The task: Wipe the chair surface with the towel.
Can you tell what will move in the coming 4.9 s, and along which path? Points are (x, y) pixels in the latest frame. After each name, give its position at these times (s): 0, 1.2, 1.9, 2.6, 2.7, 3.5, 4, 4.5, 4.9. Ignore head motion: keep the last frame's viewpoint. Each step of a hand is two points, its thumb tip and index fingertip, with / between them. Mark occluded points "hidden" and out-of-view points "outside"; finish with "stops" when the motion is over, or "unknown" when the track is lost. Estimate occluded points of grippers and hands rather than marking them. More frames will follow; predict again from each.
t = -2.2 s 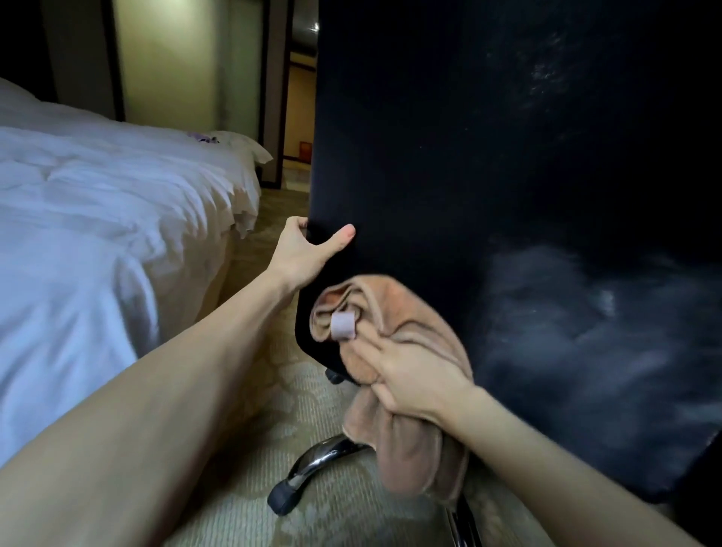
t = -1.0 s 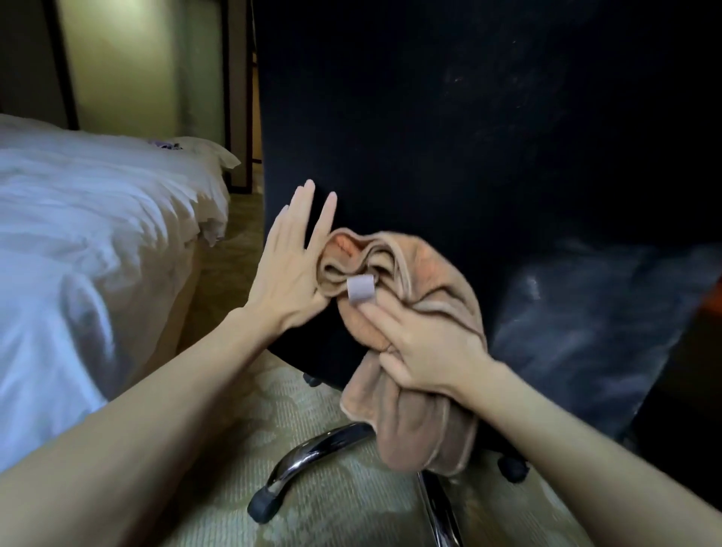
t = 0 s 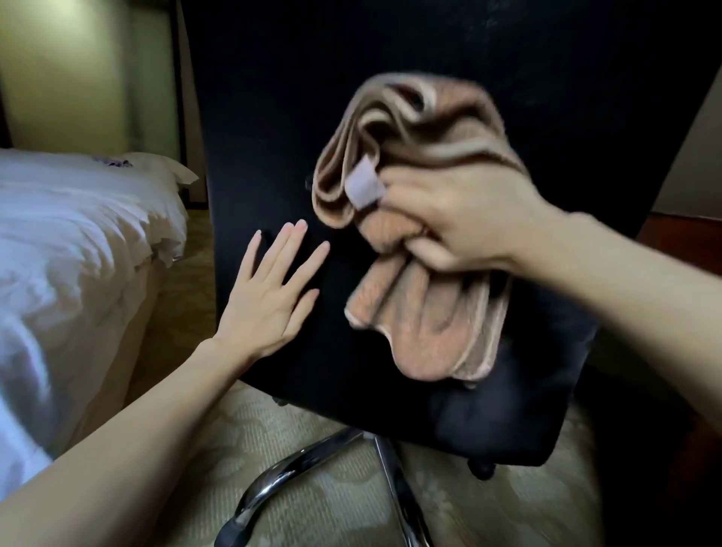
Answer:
peach-brown towel: (423, 220) (415, 301) (394, 383) (396, 315) (425, 244) (385, 428) (461, 256) (445, 226) (357, 406)
black swivel office chair: (412, 248) (409, 250) (395, 254) (390, 252) (384, 251) (385, 259) (382, 256) (372, 258) (358, 254)
left hand: (311, 284)/(317, 239) (319, 279)/(329, 236) (296, 274)/(308, 231) (303, 277)/(302, 230) (303, 274)/(299, 229) (344, 280)/(352, 233) (334, 278)/(346, 238) (310, 272)/(318, 230) (293, 260)/(289, 225)
right hand: (408, 231)/(396, 208) (404, 307)/(390, 294) (378, 396)/(361, 360) (384, 315)/(377, 306) (404, 250)/(398, 239) (377, 443)/(357, 410) (437, 271)/(424, 247) (429, 252)/(406, 218) (339, 427)/(333, 394)

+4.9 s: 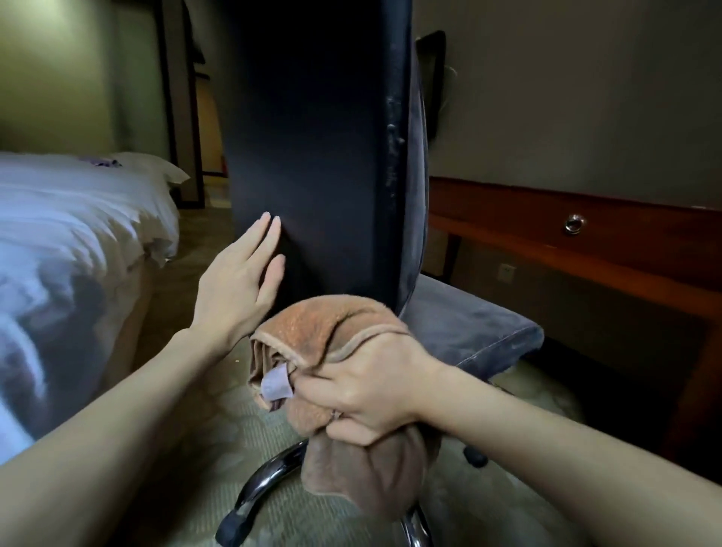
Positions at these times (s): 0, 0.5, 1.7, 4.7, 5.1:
peach-brown towel: (344, 395) (311, 234) (281, 423) (296, 131) (256, 138)
black swivel office chair: (344, 248) (319, 247) (318, 256) (264, 263) (264, 263)
left hand: (279, 256)/(275, 221) (271, 272)/(262, 238) (248, 250)/(260, 248) (197, 136)/(228, 127) unknown
right hand: (327, 415)/(321, 384) (284, 225)/(290, 190) (246, 421)/(252, 391) (302, 86)/(297, 22) (249, 60)/outside

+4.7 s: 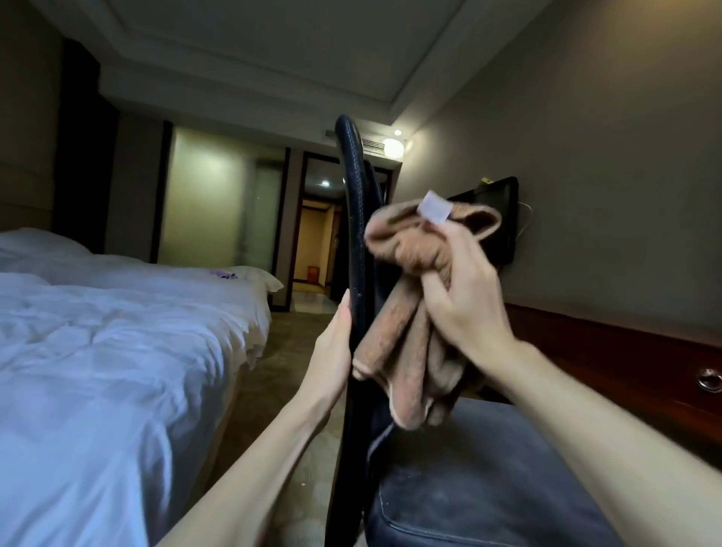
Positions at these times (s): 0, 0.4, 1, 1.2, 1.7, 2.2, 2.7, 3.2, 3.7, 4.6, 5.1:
peach-brown towel: (420, 305) (384, 306) (391, 414) (437, 363) (399, 352) (420, 479) (415, 363) (403, 485) (406, 533) outside (369, 506)
black swivel office chair: (378, 412) (377, 410) (376, 407) (377, 385) (378, 397) (374, 364) (365, 385) (371, 370) (369, 379) (372, 383) (372, 374)
right hand: (428, 275)/(426, 231) (388, 254)/(384, 194) (393, 380)/(372, 329) (455, 309)/(440, 260) (411, 333)/(381, 276) (411, 433)/(370, 402) (415, 321)/(379, 263) (386, 445)/(366, 409) (383, 477)/(370, 474) (367, 462)/(343, 408) (364, 470)/(365, 398)

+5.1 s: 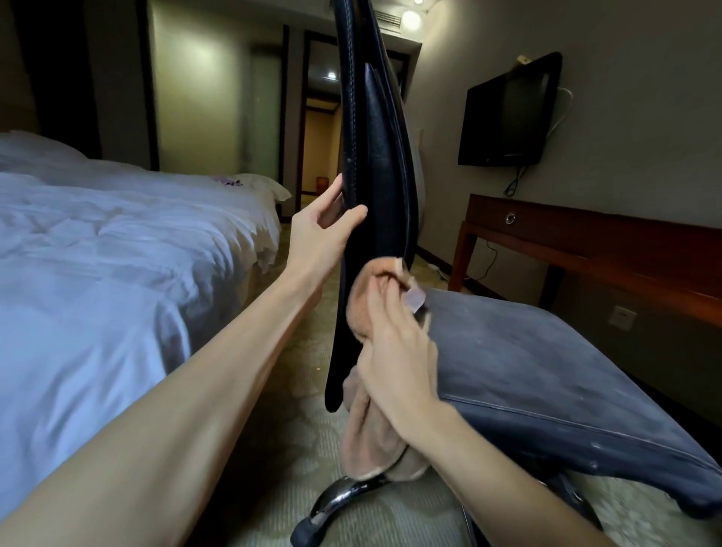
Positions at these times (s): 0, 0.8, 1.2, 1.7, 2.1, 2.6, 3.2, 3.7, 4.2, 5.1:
peach-brown towel: (378, 372) (377, 399) (378, 423) (377, 370) (367, 425) (440, 272) (405, 332) (355, 371) (385, 338) (383, 378)
black swivel office chair: (384, 254) (383, 254) (383, 271) (385, 253) (384, 272) (380, 280) (374, 269) (381, 252) (376, 265) (378, 284)
left hand: (364, 214)/(345, 178) (362, 213)/(345, 176) (362, 222)/(340, 180) (375, 245)/(363, 210) (364, 253)/(357, 210) (371, 258)/(367, 214) (322, 236)/(343, 225) (326, 228)/(342, 215) (318, 264)/(325, 251) (343, 319)/(329, 294)
right hand: (374, 343)/(376, 278) (379, 343)/(396, 271) (385, 395)/(373, 338) (395, 310)/(385, 252) (380, 344)/(356, 309) (456, 224)/(482, 183) (429, 280)/(422, 225) (344, 330)/(334, 280) (414, 286)/(408, 261) (347, 392)/(334, 353)

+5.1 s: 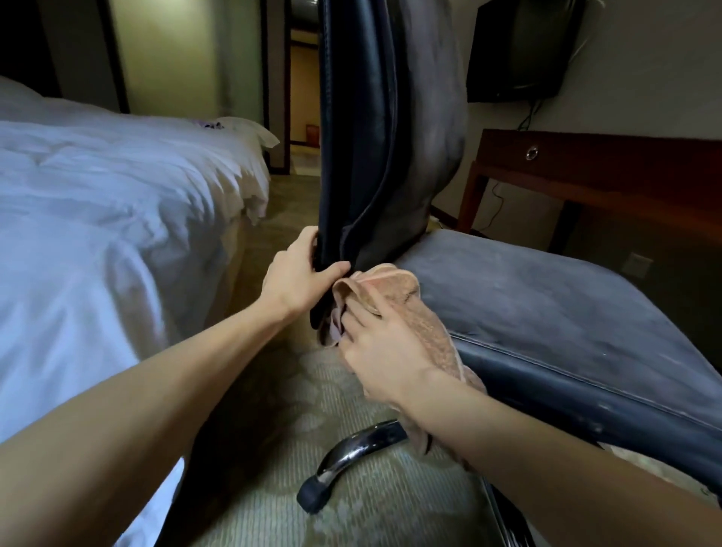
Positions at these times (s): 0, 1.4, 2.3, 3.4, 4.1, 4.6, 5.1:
peach-brown towel: (397, 333) (428, 363) (431, 356) (511, 398) (550, 412) (554, 417) (599, 443)
black swivel office chair: (389, 220) (402, 234) (415, 238) (433, 234) (445, 242) (458, 246) (466, 245)
left hand: (347, 264)/(329, 236) (342, 269)/(325, 241) (344, 298)/(351, 249) (445, 361)/(451, 316) (416, 349)/(440, 310) (475, 360)/(474, 327) (455, 348)/(461, 314)
right hand: (355, 350)/(338, 305) (405, 380)/(390, 365) (391, 355)/(372, 320) (472, 385)/(451, 353) (536, 415)/(508, 391) (517, 390)/(496, 370) (602, 449)/(568, 429)

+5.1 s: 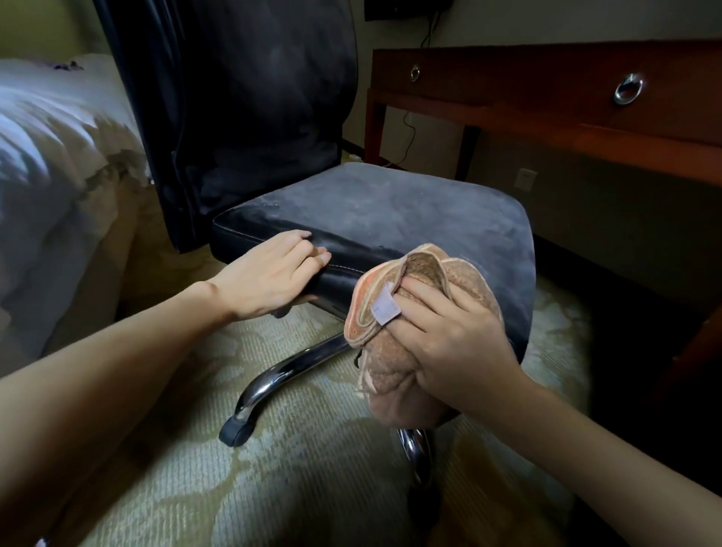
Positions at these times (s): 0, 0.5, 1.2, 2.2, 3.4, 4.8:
peach-brown towel: (417, 327) (444, 362) (398, 351) (360, 357) (378, 344) (387, 323)
black swivel office chair: (310, 169) (316, 176) (315, 177) (320, 172) (305, 171) (292, 175)
left hand: (315, 272)/(319, 240) (279, 260)/(295, 237) (266, 260)/(281, 240) (251, 264)/(265, 231) (278, 272)/(284, 217) (294, 288)/(291, 262)
right hand: (416, 331)/(397, 322) (445, 373)/(427, 359) (367, 377)/(365, 363) (354, 416)/(329, 384) (367, 350)/(364, 310) (361, 292)/(335, 261)

